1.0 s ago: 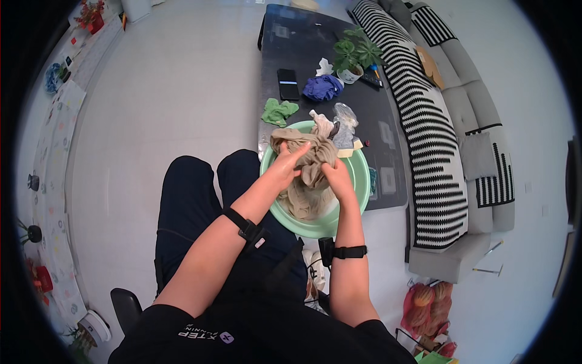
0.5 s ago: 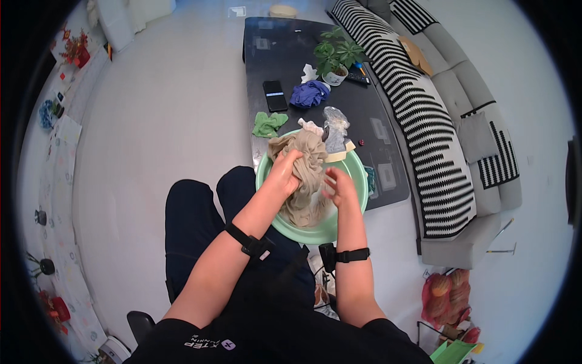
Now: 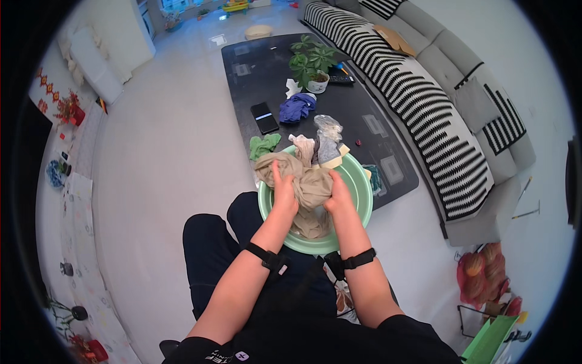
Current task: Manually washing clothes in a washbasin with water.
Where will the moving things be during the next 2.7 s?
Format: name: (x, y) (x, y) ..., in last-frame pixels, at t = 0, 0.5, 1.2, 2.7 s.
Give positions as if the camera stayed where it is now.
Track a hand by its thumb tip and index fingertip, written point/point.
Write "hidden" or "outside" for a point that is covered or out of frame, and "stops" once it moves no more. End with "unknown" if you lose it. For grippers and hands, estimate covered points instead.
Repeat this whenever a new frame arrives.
left hand: (290, 175)/(275, 162) (290, 177)/(301, 175) (285, 177)/(300, 175) (294, 191)/(297, 190)
right hand: (326, 170)/(318, 167) (282, 187)/(290, 180) (281, 191)/(285, 184) (308, 211)/(315, 205)

